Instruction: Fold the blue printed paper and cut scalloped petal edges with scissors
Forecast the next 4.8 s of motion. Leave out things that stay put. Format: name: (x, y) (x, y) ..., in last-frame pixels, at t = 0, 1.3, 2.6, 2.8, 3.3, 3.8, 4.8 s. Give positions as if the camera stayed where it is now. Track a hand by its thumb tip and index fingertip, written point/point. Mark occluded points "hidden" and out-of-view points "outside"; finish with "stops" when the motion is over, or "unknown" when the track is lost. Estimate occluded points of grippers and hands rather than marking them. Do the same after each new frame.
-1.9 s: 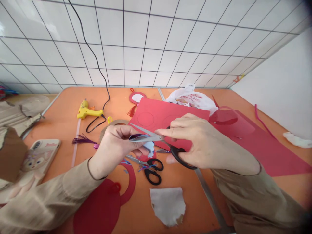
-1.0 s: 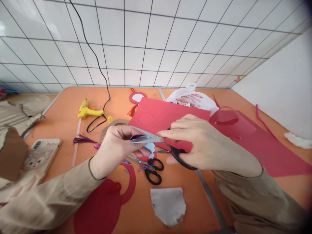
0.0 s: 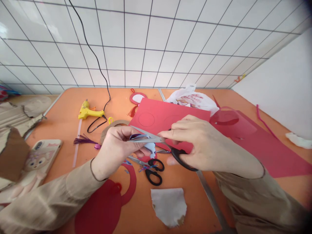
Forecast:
large black-handled scissors: (165, 142) (165, 142) (165, 142) (165, 142) (165, 141) (164, 140) (154, 136)
blue printed paper: (149, 146) (147, 144) (147, 145) (147, 145) (147, 144) (146, 143) (143, 136)
left hand: (151, 139)/(152, 139) (150, 138)/(149, 140) (150, 141)/(151, 141) (150, 139)/(150, 140) (150, 138)/(150, 139) (150, 136)/(151, 140) (145, 131)/(146, 137)
right hand: (168, 154)/(170, 149) (168, 152)/(167, 148) (165, 153)/(165, 146) (166, 152)/(166, 146) (168, 149)/(166, 146) (168, 146)/(167, 146) (147, 151)/(145, 135)

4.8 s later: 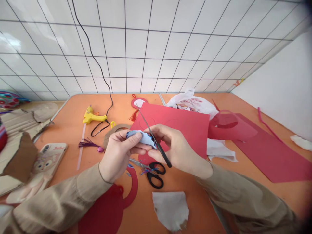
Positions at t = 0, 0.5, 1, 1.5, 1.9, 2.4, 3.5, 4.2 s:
large black-handled scissors: (154, 138) (162, 127) (163, 125) (159, 129) (159, 130) (167, 133) (162, 130) (160, 130)
blue printed paper: (143, 138) (141, 136) (147, 140) (146, 148) (146, 149) (144, 146) (146, 142) (145, 142)
left hand: (145, 133)/(146, 140) (139, 131)/(139, 134) (150, 138)/(143, 148) (152, 144)/(149, 143) (151, 145)/(149, 143) (150, 140)/(146, 141) (149, 134)/(141, 150) (150, 138)/(150, 143)
right hand: (148, 152)/(146, 138) (153, 141)/(149, 127) (154, 140)/(148, 126) (153, 145)/(145, 130) (152, 146)/(145, 131) (161, 144)/(150, 130) (153, 143)/(149, 129) (152, 144)/(147, 131)

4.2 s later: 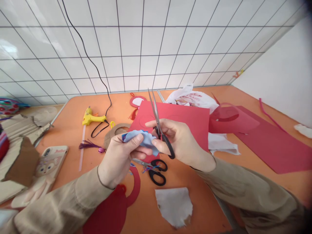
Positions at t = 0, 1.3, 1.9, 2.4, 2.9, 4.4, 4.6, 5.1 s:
large black-handled scissors: (159, 127) (165, 132) (166, 132) (164, 128) (162, 127) (159, 125) (163, 122) (168, 119)
left hand: (148, 135)/(149, 141) (151, 142)/(151, 144) (151, 142)/(149, 145) (151, 139)/(145, 147) (152, 139)/(150, 143) (147, 137)/(145, 140) (149, 137)/(145, 140) (151, 138)/(146, 141)
right hand: (152, 142)/(146, 129) (155, 143)/(147, 130) (155, 144)/(147, 130) (153, 143)/(147, 128) (154, 141)/(147, 127) (153, 142)/(146, 127) (152, 140)/(147, 125) (155, 135)/(150, 120)

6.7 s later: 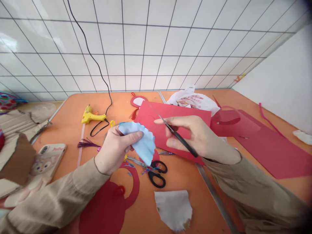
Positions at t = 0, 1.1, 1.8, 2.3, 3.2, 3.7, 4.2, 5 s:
large black-handled scissors: hidden (161, 123) hidden hidden (162, 169) (160, 160) (161, 168) (161, 169)
blue printed paper: (141, 140) (144, 142) (147, 147) (145, 148) (147, 188) (146, 203) (148, 200) (150, 199)
left hand: (145, 133)/(140, 139) (148, 135)/(143, 136) (153, 140)/(148, 141) (153, 139)/(138, 148) (152, 181)/(147, 179) (156, 197)/(151, 190) (157, 193)/(153, 186) (155, 190)/(150, 190)

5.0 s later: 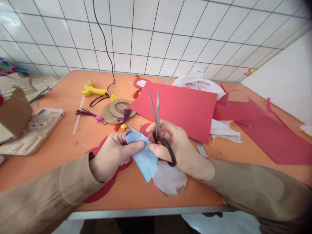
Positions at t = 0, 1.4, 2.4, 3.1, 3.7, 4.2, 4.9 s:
blue printed paper: (144, 155) (141, 161) (142, 153) (142, 149) (141, 147) (141, 146) (139, 142)
left hand: (151, 143)/(145, 148) (148, 142)/(148, 150) (146, 145)/(149, 143) (148, 143)/(146, 139) (147, 143)/(144, 143) (149, 146)/(148, 145) (147, 141)/(145, 137)
right hand: (151, 148)/(149, 135) (155, 148)/(149, 135) (149, 150)/(141, 130) (149, 150)/(140, 128) (150, 149)/(141, 126) (149, 148)/(141, 127) (149, 143)/(144, 130)

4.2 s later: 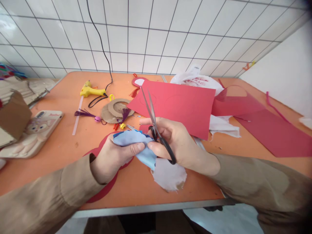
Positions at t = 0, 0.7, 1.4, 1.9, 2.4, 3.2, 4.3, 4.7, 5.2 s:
large black-handled scissors: (156, 128) (158, 122) (152, 128) (151, 133) (150, 133) (150, 124) (151, 126) (152, 120) (150, 135)
blue printed paper: (139, 144) (138, 141) (133, 138) (131, 134) (130, 134) hidden (141, 150) (143, 154) (146, 172)
left hand: (148, 144)/(147, 143) (145, 139)/(144, 136) (141, 134)/(134, 146) (138, 131)/(136, 134) (137, 130)/(132, 131) unknown
right hand: (148, 146)/(139, 125) (147, 141)/(142, 128) (143, 147)/(141, 131) (146, 150)/(139, 137) (144, 152)/(140, 137) (148, 136)/(150, 123) (151, 132)/(146, 131) (149, 135)/(143, 121) (143, 155)/(146, 142)

